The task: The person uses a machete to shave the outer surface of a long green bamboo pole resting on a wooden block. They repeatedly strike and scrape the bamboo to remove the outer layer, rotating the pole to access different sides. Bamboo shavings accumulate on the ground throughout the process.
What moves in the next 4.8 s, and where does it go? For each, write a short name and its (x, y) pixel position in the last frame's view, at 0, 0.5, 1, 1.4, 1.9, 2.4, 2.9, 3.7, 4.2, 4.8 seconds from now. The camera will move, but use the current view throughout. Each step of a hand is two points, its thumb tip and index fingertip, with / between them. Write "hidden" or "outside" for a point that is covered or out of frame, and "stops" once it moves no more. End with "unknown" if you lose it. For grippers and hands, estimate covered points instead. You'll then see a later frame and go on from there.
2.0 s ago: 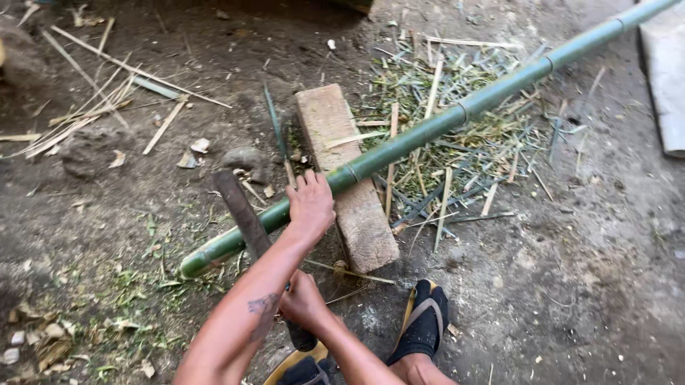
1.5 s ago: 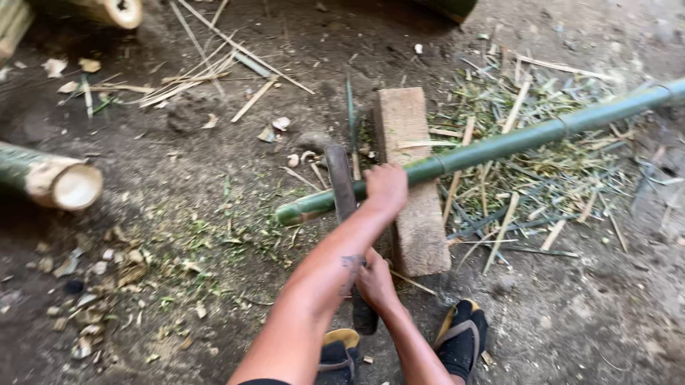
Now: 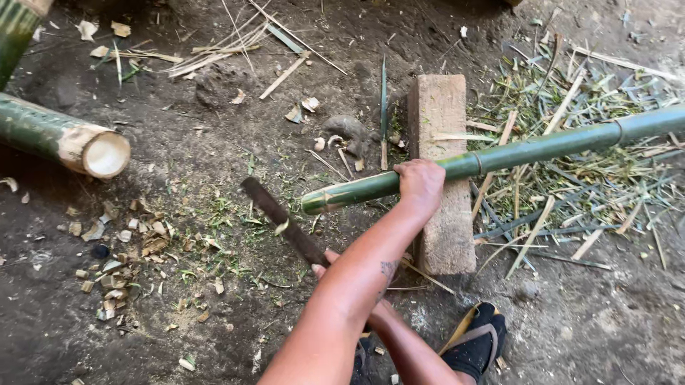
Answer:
machete with dark handle: hidden hidden hidden hidden hidden hidden hidden (352, 228) (331, 234) (410, 229)
left hand: (431, 176)/(422, 162) (436, 184)/(431, 173) (433, 181)/(429, 172) (431, 184)/(427, 172) (442, 201)/(428, 167) (425, 190)/(426, 165) (429, 183)/(427, 163) (429, 185)/(430, 163) (423, 192)/(431, 164) (341, 149)/(345, 149)

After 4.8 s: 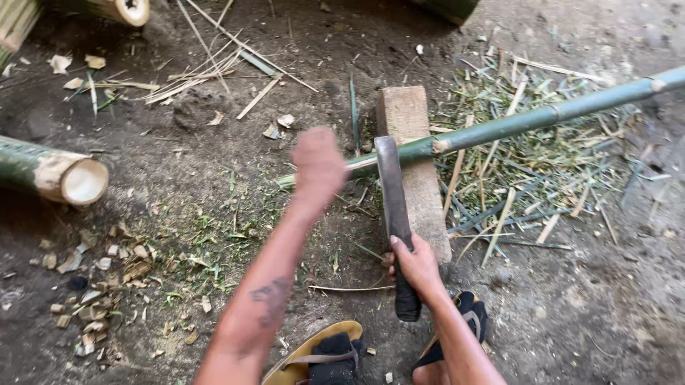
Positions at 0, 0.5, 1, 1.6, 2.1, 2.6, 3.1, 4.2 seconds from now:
long green bamboo pole: (492, 130) (538, 152) (585, 138) (600, 148) (595, 149) (604, 151) (593, 159) (574, 154)
machete with dark handle: (397, 219) (401, 229) (435, 209) (438, 204) (457, 211) (464, 209) (402, 237) (428, 220)
left hand: (329, 148)/(332, 149) (305, 177)/(308, 177) (345, 204)/(346, 169) (350, 245)/(338, 224) (348, 240)/(341, 225) (348, 240)/(340, 227) (349, 242)/(344, 225) (344, 243)/(337, 226)
right hand: (393, 240)/(395, 246) (401, 252)/(407, 251) (483, 258)/(461, 216) (453, 268)/(455, 223) (458, 260)/(469, 231) (473, 269)/(477, 242) (438, 277)/(436, 242) (448, 267)/(450, 235)

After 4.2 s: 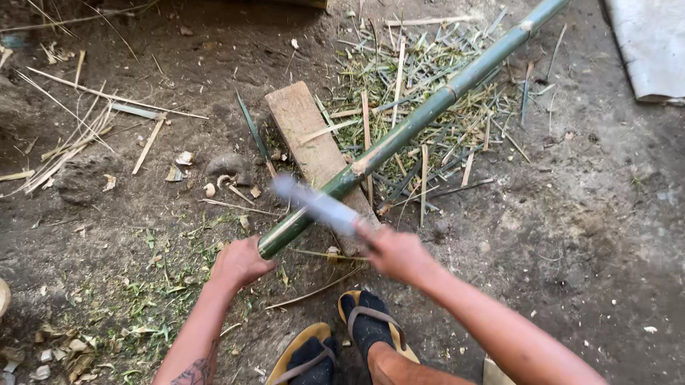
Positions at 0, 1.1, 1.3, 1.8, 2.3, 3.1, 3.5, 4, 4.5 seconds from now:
machete with dark handle: (334, 214) (316, 234) (379, 183) (420, 137) (359, 194) (322, 229) (343, 206) (377, 178) (340, 213)
left hand: (269, 268)/(259, 255) (269, 267)/(258, 255) (265, 269)/(258, 259) (262, 272)/(257, 263) (261, 270)/(254, 260) (257, 264)/(254, 256) (257, 260)/(255, 255) (251, 259)/(246, 250) (251, 272)/(247, 264)
right hand: (367, 248)/(358, 219) (363, 258)/(353, 231) (393, 223)/(393, 194) (430, 177)/(437, 157) (381, 236)/(379, 202) (364, 260)/(353, 238) (377, 242)/(370, 213) (407, 225)/(404, 190) (373, 252)/(375, 236)

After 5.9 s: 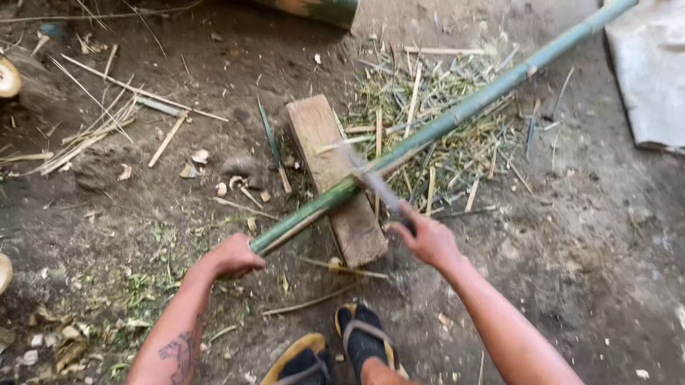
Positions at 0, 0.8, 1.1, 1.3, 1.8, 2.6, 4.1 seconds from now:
machete with dark handle: (380, 189) (374, 201) (342, 230) (357, 217) (357, 203) (353, 210) (376, 188)
left hand: (261, 272)/(258, 268) (262, 264)/(251, 252) (257, 264)/(252, 252) (258, 252)/(254, 248) (262, 256)/(252, 250) (262, 246)/(253, 247) (261, 258)/(254, 247)
right hand: (392, 229)/(401, 203) (398, 242)/(414, 223) (368, 271)/(389, 265) (383, 254)/(401, 251) (377, 248)/(397, 242) (382, 248)/(397, 234) (389, 228)/(409, 228)

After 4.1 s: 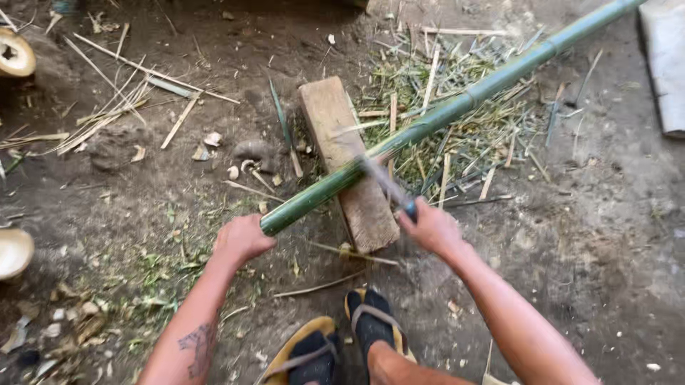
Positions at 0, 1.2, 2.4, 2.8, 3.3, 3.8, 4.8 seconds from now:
long green bamboo pole: (455, 108) (474, 105) (473, 116) stops
machete with dark handle: (385, 180) (406, 185) (398, 182) (427, 174) (391, 180) (357, 217) (386, 196)
left hand: (269, 248)/(261, 237) (271, 245)/(267, 245) (277, 257)/(274, 246) (280, 259)/(275, 247) (283, 264)/(276, 251) (283, 265)/(276, 257) (283, 268)/(279, 261)
right hand: (398, 220)/(418, 220) (427, 221)/(446, 218) (412, 219)/(429, 234) (432, 202)/(450, 220) (408, 214)/(424, 235) (381, 245)/(400, 247) (404, 227)/(422, 238)

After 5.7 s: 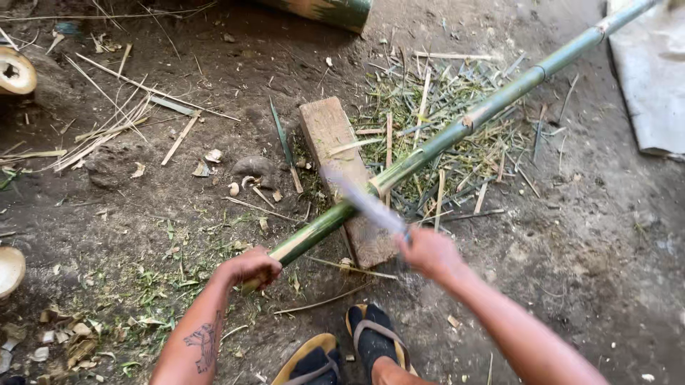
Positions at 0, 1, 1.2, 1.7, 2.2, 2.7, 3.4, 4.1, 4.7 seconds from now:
long green bamboo pole: (462, 127) (454, 133) (455, 135) (452, 131) (458, 124) (444, 138) (448, 143) (427, 134) (427, 141)
machete with dark handle: (372, 209) (379, 221) (429, 172) (413, 185) (413, 183) (379, 208) (335, 257) (361, 200) (383, 185)
left hand: (275, 275)/(276, 271) (258, 280)/(259, 270) (260, 276)/(255, 267) (260, 275)/(254, 266) (267, 279)/(256, 269) (264, 291)/(256, 282) (264, 289)/(257, 280) (260, 282)/(251, 275) (267, 285)/(255, 277)
right hand: (395, 241)/(414, 250) (407, 239)/(428, 246) (437, 196)/(453, 216) (425, 213)/(443, 223) (421, 223)/(439, 228) (393, 237)/(412, 249) (364, 276)/(387, 280) (377, 234)/(395, 243) (391, 211)/(411, 233)

